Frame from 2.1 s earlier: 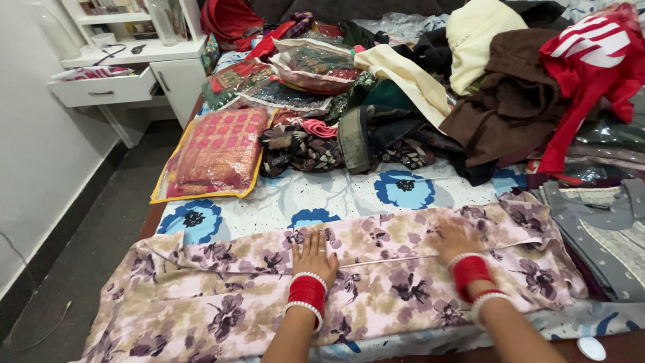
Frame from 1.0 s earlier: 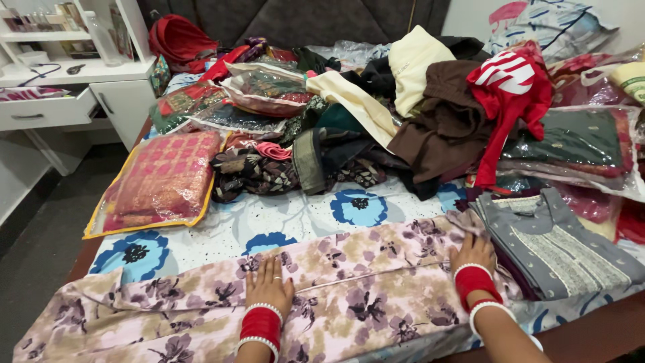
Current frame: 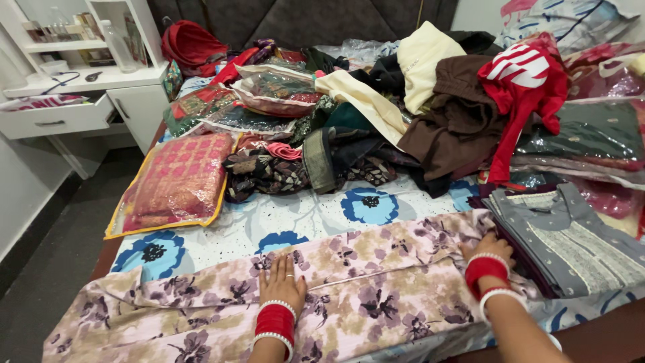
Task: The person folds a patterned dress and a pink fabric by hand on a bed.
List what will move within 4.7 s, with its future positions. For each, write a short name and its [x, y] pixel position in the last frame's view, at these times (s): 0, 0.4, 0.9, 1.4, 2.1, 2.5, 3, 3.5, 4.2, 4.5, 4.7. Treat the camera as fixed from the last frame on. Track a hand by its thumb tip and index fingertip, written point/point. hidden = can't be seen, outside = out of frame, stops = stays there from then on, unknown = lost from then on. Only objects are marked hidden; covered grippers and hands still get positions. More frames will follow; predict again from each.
pink floral dress: [300, 292] [300, 295] [303, 296] [305, 295] [342, 302] [398, 298] [390, 292] [350, 287] [338, 289] [347, 286] [341, 288]
left hand: [301, 278]/[287, 256] [299, 278]/[286, 256] [301, 277]/[287, 256] [301, 277]/[287, 256] [376, 278]/[356, 258] [412, 291]/[393, 262] [380, 305]/[370, 277] [253, 316]/[245, 291] [201, 287]/[177, 274] [159, 286]/[129, 278] [237, 269]/[228, 266]
right hand: [463, 245]/[483, 239] [458, 247]/[456, 236] [456, 251]/[453, 244] [453, 255]/[462, 238] [548, 187]/[554, 172] [561, 245]/[570, 232] [348, 266]/[349, 237] [264, 259]/[271, 255] [278, 294]/[274, 271] stops

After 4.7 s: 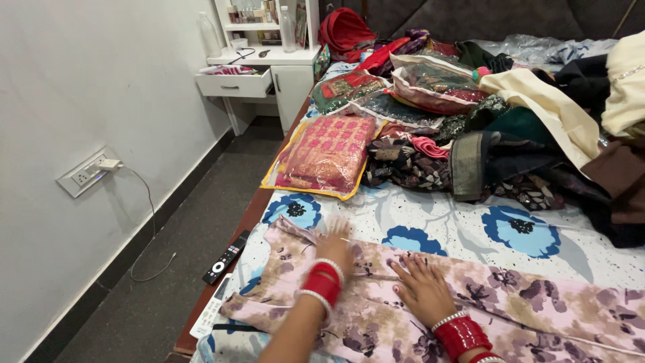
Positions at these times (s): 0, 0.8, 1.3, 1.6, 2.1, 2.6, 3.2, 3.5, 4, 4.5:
pink floral dress: [456, 308] [455, 303] [465, 308] [464, 310] [466, 310] [464, 311] [465, 316] [468, 318] [456, 319] [454, 313]
left hand: [353, 251]/[344, 246] [352, 259]/[348, 236] [318, 258]/[317, 256] [346, 277]/[336, 272] [338, 270]/[332, 273] [355, 287]/[356, 254] [329, 276]/[338, 261] [323, 297]/[314, 295] [334, 288]/[327, 285] [284, 267]/[272, 250]
right hand: [395, 288]/[394, 264] [399, 284]/[395, 261] [403, 284]/[397, 261] [404, 284]/[402, 268] [410, 291]/[413, 280] [509, 295]/[478, 268] [493, 322]/[492, 287] [414, 313]/[416, 281] [349, 284]/[346, 272] [340, 294]/[339, 269]

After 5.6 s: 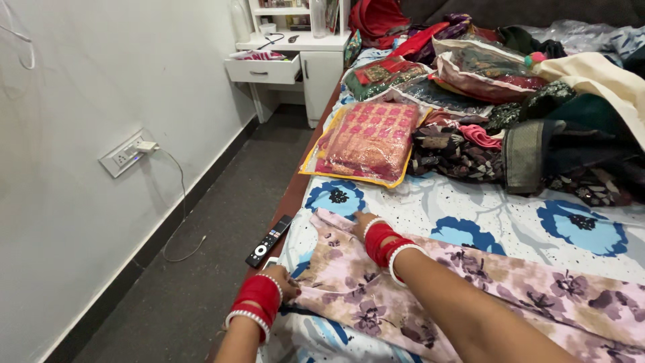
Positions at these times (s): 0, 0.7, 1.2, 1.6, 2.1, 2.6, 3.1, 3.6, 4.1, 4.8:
pink floral dress: [504, 308] [456, 292] [461, 301] [477, 313] [492, 316] [497, 312] [499, 311] [482, 306] [507, 306] [486, 303]
left hand: [296, 294]/[291, 290] [231, 255]/[217, 248] [389, 250]/[372, 227] [402, 256]/[376, 230] [508, 290]/[488, 253] [507, 291]/[484, 252] outside/[627, 298] outside/[630, 297] stops
right hand: [352, 224]/[357, 210] [295, 222]/[292, 200] [417, 259]/[425, 234] [581, 311]/[591, 287] outside outside outside outside outside outside

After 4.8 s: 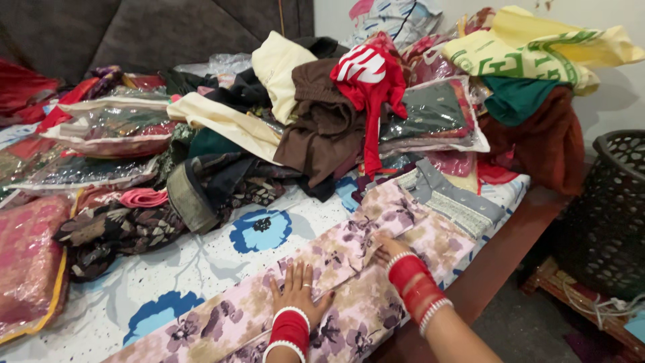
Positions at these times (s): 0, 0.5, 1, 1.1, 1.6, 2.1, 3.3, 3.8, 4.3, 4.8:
pink floral dress: [257, 328] [258, 327] [256, 328] [256, 327] [237, 348] outside [227, 358] outside outside outside
left hand: [332, 293]/[308, 264] [331, 299]/[306, 270] [332, 297]/[307, 269] [331, 296]/[307, 269] [250, 284]/[274, 275] [111, 353]/[128, 346] outside/[165, 356] outside outside outside
right hand: [379, 236]/[379, 238] [424, 202]/[426, 197] [402, 222]/[419, 210] [402, 223]/[414, 210] [262, 289]/[266, 273] [297, 280]/[302, 268] [350, 260]/[357, 241] [268, 307]/[264, 280] [257, 321]/[255, 289] outside/[194, 331]

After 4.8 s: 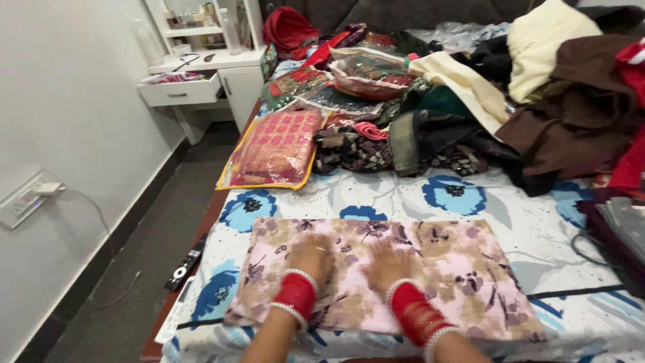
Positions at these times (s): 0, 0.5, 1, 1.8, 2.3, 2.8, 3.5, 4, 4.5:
pink floral dress: [375, 276] [375, 276] [375, 276] [370, 277] [430, 270] [374, 260] [363, 263] [358, 271] [357, 270]
left hand: [330, 259]/[325, 244] [331, 250]/[315, 230] [328, 251]/[312, 232] [357, 260]/[341, 239] [411, 264]/[394, 243] [434, 308]/[428, 286] [419, 349]/[417, 338] [379, 245]/[370, 228] [346, 238]/[328, 220]
right hand: [362, 268]/[373, 244] [486, 246]/[507, 231] [409, 246]/[416, 223] [489, 261]/[497, 259] [554, 211]/[535, 210] [347, 229]/[361, 202] [364, 249]/[365, 230] [359, 328]/[347, 298] [366, 256]/[367, 236]

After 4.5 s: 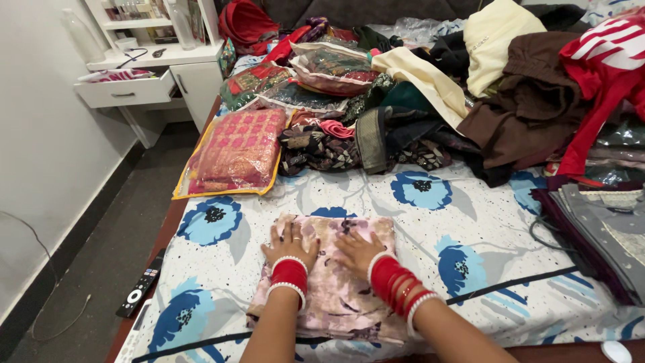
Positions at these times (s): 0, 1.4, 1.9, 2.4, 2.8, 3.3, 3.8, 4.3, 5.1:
pink floral dress: [328, 274] [340, 205] [338, 248] [343, 256] [338, 254] [339, 260] [343, 253] [429, 221] outside
left hand: [315, 241]/[295, 223] [285, 213]/[316, 207] [302, 265]/[291, 259] [301, 247]/[285, 250] [296, 242]/[281, 237] [309, 250]/[289, 230] [304, 254]/[286, 249] [391, 199]/[403, 206] [594, 250]/[555, 222]
right hand: [336, 258]/[336, 237] [350, 239]/[330, 236] [390, 280]/[363, 259] [387, 243]/[386, 234] [385, 244]/[381, 230] [370, 238]/[374, 218] [378, 246]/[387, 236] [476, 200]/[459, 207] outside

